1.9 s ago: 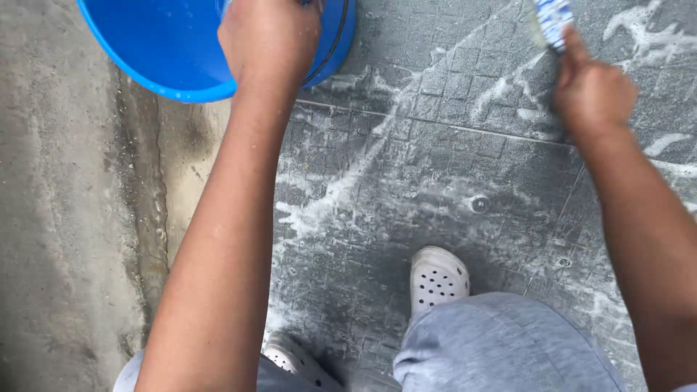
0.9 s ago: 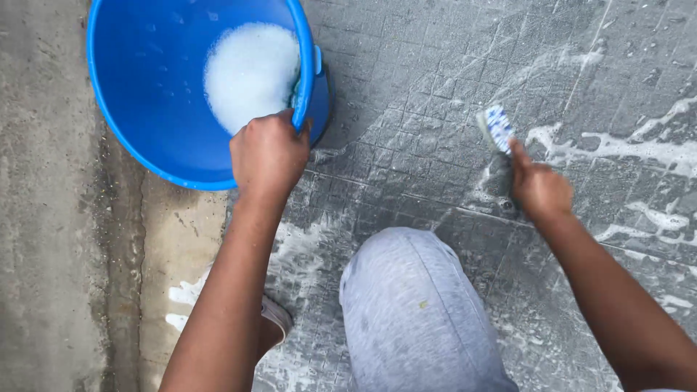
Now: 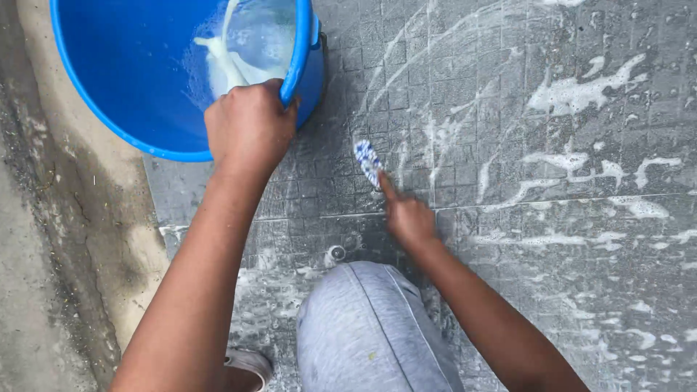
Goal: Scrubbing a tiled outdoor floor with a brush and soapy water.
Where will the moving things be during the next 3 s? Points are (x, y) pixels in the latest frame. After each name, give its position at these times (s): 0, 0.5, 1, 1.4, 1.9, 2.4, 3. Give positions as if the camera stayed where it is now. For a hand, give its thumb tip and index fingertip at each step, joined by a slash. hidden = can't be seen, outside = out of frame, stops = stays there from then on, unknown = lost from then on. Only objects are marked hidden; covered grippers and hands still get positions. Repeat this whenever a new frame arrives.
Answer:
blue plastic bucket: (187, 63) (191, 40) (196, 36) (199, 22) outside outside outside
blue and white patterned scrub brush: (370, 167) (453, 66) (492, 261) (491, 49) (498, 28) (626, 75) (680, 30)
left hand: (295, 100)/(282, 103) (297, 83)/(285, 86) (282, 101)/(282, 104) (286, 100)/(284, 101) (285, 49)/(267, 54) (156, 54)/(135, 24) (162, 57)/(145, 9)
right hand: (395, 196)/(383, 169) (444, 106)/(466, 82) (485, 314)/(498, 304) (492, 100)/(497, 69) (509, 94)/(514, 50) (595, 118)/(580, 119) (653, 44)/(639, 60)

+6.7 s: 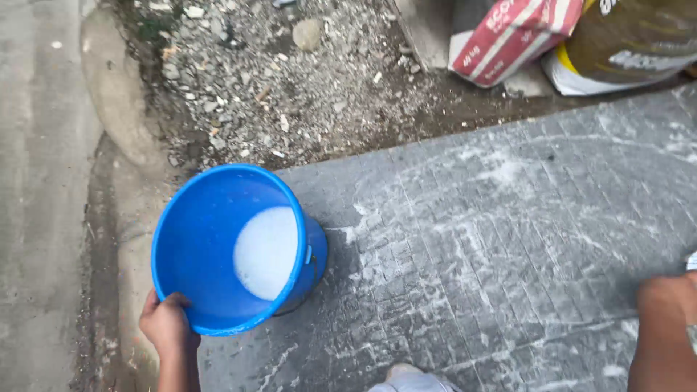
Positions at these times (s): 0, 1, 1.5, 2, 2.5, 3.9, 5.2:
blue plastic bucket: (234, 249) (246, 360) (218, 350) (102, 372) (117, 384) (134, 370) (194, 355)
blue and white patterned scrub brush: hidden (286, 272) (259, 333) (330, 266) (360, 181) (197, 217) (360, 302)
left hand: (182, 303)/(177, 287) (182, 371)/(160, 333) (140, 381)/(117, 357) outside outside outside (208, 352)/(163, 320)

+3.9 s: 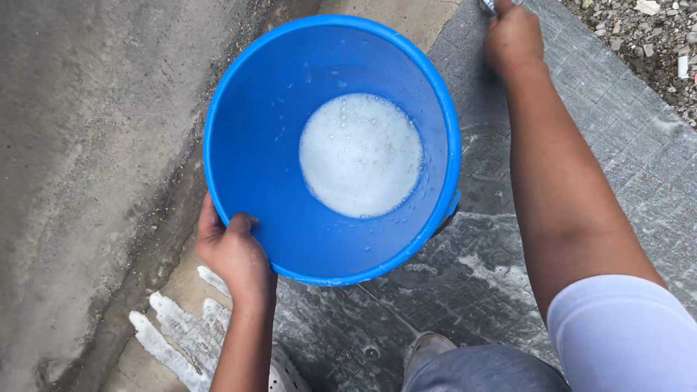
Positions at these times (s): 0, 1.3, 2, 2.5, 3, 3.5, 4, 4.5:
blue plastic bucket: (332, 150) (537, 337) (568, 320) (528, 264) (330, 162) (167, 135) (169, 157) (166, 139)
blue and white patterned scrub brush: (488, 7) (566, 324) (609, 315) (668, 339) (513, 270) (318, 278) (315, 186) (481, 138)
left hand: (249, 219)/(227, 178) (538, 338)/(601, 302) (653, 287)/(619, 277) (677, 301)/(694, 281) (235, 143)/(238, 116) (94, 203)/(74, 181) (100, 222)/(73, 202) (105, 202)/(82, 180)
right hand: (501, 29)/(500, 10) (562, 339)/(555, 316) (599, 344)/(595, 329) (635, 364)/(637, 351) (530, 324)/(542, 297) (368, 282)/(341, 256) (351, 208)/(331, 181) (470, 186)/(457, 167)

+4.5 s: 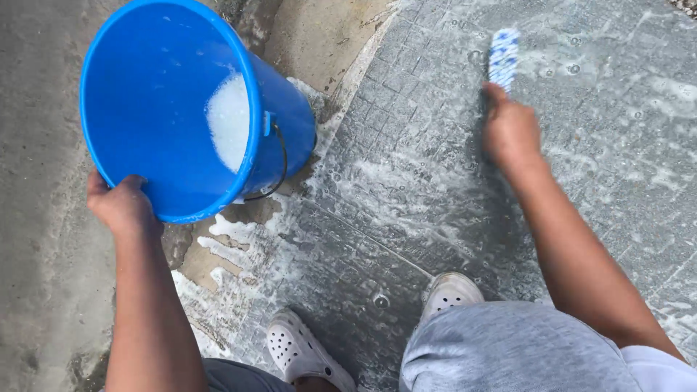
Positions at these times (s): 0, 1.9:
blue plastic bucket: (191, 111) (356, 69)
left hand: (141, 175)/(117, 154) (282, 100)/(285, 88)

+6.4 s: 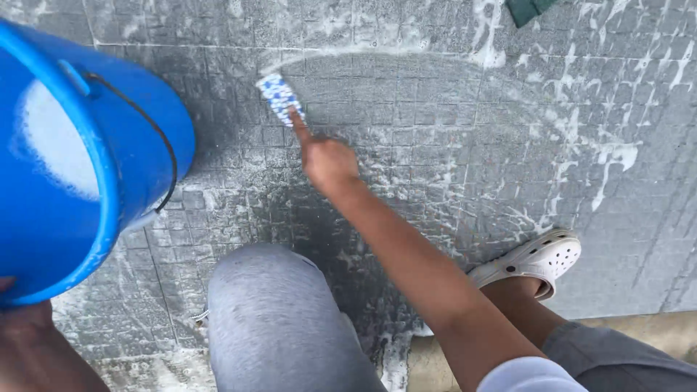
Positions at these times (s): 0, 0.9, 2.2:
blue plastic bucket: (76, 152) outside outside
blue and white patterned scrub brush: (281, 100) (655, 88) (685, 72)
left hand: (23, 266)/(10, 236) outside outside
right hand: (348, 142)/(336, 103) (616, 99)/(610, 91) (645, 93)/(632, 83)

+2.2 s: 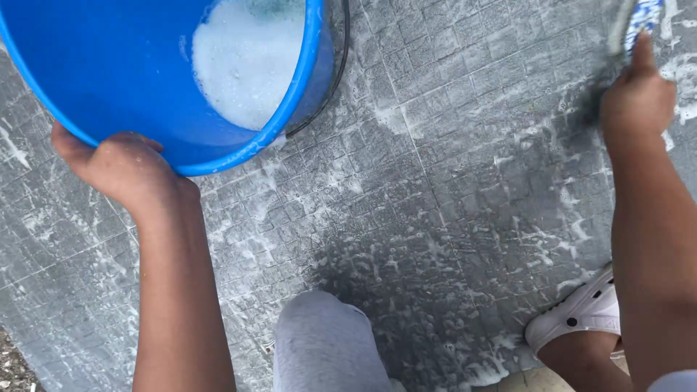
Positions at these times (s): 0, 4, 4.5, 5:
blue plastic bucket: (174, 65) hidden (303, 391) outside
blue and white patterned scrub brush: (640, 24) outside (654, 292) outside
right hand: (600, 67)/(586, 57) outside (612, 317)/(618, 294) outside

